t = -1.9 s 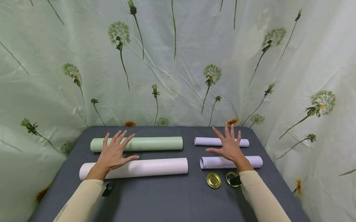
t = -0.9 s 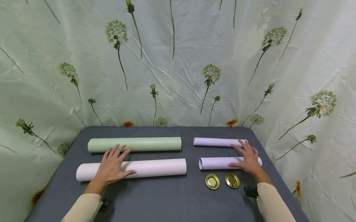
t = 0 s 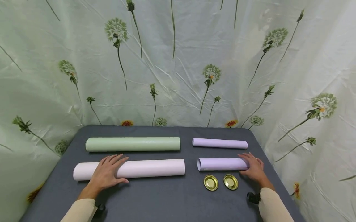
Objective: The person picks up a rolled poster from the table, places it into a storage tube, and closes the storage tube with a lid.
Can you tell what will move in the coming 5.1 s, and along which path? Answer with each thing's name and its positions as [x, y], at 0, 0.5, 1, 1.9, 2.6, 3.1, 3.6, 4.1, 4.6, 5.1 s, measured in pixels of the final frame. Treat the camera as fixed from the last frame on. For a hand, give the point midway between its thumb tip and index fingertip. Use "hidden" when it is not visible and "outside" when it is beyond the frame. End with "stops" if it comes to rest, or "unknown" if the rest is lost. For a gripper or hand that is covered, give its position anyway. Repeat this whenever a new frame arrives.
pale pink storage tube: [130, 169] [130, 169] [130, 169] [129, 169] [129, 169] [129, 169] [130, 165] [128, 158] [126, 155] [126, 154]
rolled lavender poster: [229, 164] [229, 164] [229, 164] [229, 163] [228, 162] [228, 157] [231, 154] [232, 151] [231, 149] [228, 149]
left hand: [126, 170] [125, 171] [125, 171] [125, 171] [125, 170] [125, 170] [125, 167] [123, 160] [121, 157] unknown
right hand: [240, 165] [239, 166] [238, 166] [237, 165] [237, 163] [238, 159] [241, 155] [242, 151] [241, 149] [238, 149]

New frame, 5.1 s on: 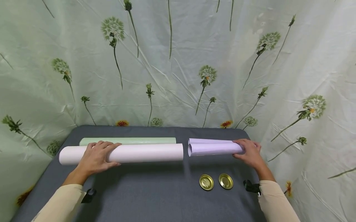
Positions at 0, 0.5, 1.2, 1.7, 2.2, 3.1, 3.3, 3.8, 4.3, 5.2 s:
rolled lavender poster: [224, 149] [220, 150] [215, 152] [213, 152] [210, 153] [203, 151] [202, 152] [198, 151] [194, 151] [191, 151]
right hand: [233, 149] [229, 150] [225, 152] [222, 153] [220, 153] [212, 153] [211, 153] [207, 153] [202, 152] [198, 152]

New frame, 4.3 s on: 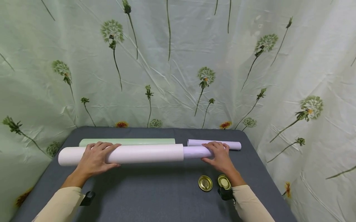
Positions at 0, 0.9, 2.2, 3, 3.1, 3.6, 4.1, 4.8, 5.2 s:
right hand: [201, 153] [197, 153] [188, 155] [183, 155] [184, 155] [190, 153] [208, 150] [206, 153] [205, 153]

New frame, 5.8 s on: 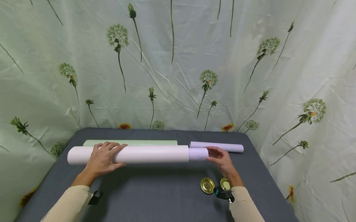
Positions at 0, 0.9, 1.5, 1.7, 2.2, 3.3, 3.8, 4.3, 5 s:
right hand: [205, 154] [199, 156] [194, 155] [192, 155] [189, 156] [202, 158] [214, 169] [223, 180] [225, 185]

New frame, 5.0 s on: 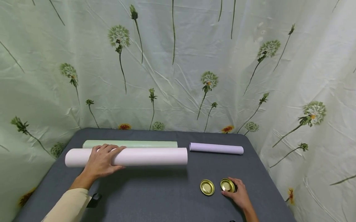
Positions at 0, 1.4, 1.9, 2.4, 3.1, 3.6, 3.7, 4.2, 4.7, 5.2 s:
gold metal lid: [228, 186] [227, 181] [221, 174] [213, 167] [204, 160] [198, 158] [197, 158] [194, 157] [191, 157] [189, 157]
right hand: [224, 187] [223, 181] [217, 173] [209, 168] [202, 161] [197, 160] [196, 160] [194, 159] [191, 159] [189, 159]

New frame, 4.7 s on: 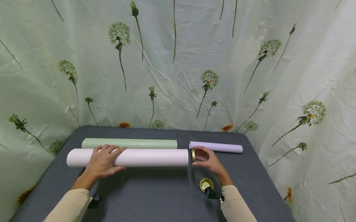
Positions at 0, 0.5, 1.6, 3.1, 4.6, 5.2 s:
right hand: [191, 157] [189, 158] [188, 158] [187, 160] [184, 169] [187, 165]

